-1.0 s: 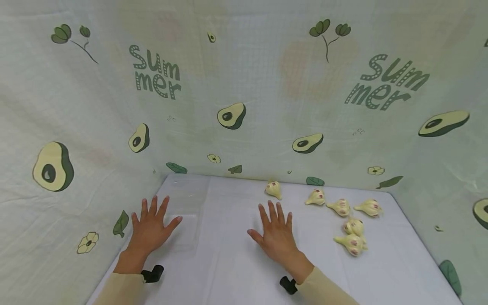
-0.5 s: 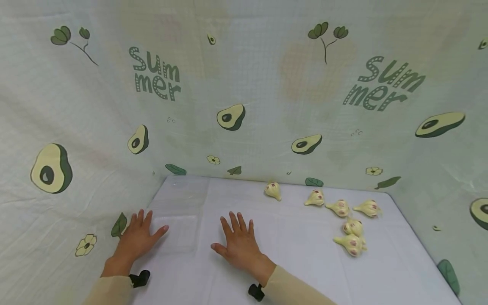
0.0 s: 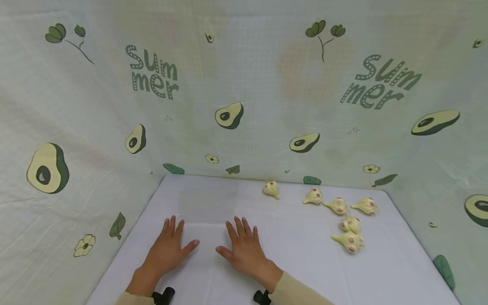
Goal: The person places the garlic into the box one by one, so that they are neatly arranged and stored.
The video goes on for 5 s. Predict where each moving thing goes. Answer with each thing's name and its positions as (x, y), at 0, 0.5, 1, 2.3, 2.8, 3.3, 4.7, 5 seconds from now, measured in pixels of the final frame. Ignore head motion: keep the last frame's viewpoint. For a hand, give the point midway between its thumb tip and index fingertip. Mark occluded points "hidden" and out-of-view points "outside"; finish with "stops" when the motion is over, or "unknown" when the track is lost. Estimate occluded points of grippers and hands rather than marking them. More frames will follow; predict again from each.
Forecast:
clear plastic clamshell box: (206, 222) (234, 228) (246, 227) (262, 223) stops
left hand: (188, 235) (216, 248) (226, 248) (231, 225) (230, 228) stops
right hand: (223, 238) (254, 242) unknown

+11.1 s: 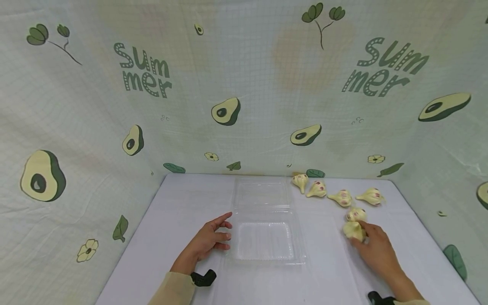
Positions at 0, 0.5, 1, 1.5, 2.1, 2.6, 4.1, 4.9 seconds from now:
garlic bulb: (355, 230) (360, 230) (359, 230) (359, 230) (360, 230) (357, 232) (334, 219) (294, 209)
right hand: (361, 232) (367, 232) (367, 233) (366, 231) (365, 230) (362, 231) (337, 218) (297, 210)

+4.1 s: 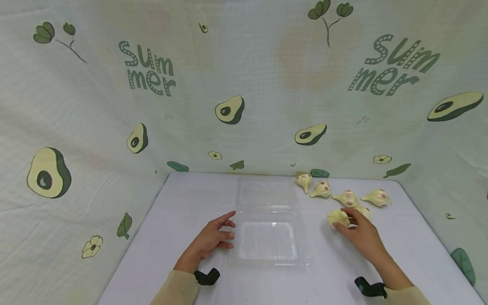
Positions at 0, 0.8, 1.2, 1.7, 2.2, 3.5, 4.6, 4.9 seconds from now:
garlic bulb: (339, 219) (298, 209) (268, 213) (251, 222) (249, 226) (251, 229) stops
right hand: (342, 219) (301, 210) (270, 215) (251, 225) (249, 229) (250, 233) (254, 234) (251, 236)

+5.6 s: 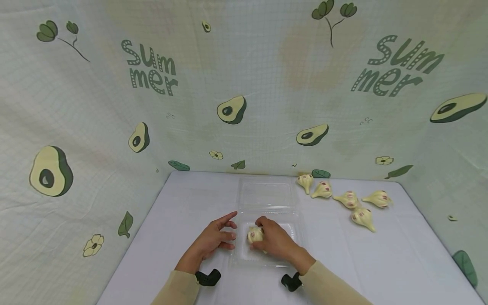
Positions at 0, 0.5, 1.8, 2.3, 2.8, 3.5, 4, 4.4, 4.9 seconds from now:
right hand: (254, 240) (260, 234) (262, 227) (259, 236) (257, 231) (250, 231) (253, 230) (254, 229) (267, 224)

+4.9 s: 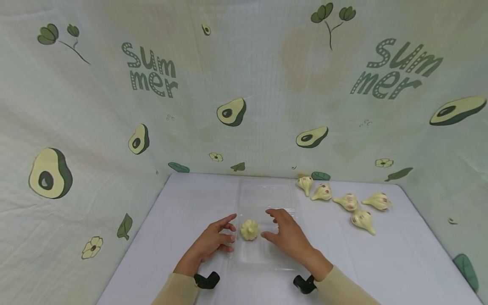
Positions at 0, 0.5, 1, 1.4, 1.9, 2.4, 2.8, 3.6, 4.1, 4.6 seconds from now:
right hand: (266, 226) (303, 214) (345, 209) (367, 213) (371, 217) (370, 219) (367, 220) (365, 221) (366, 221) (359, 220)

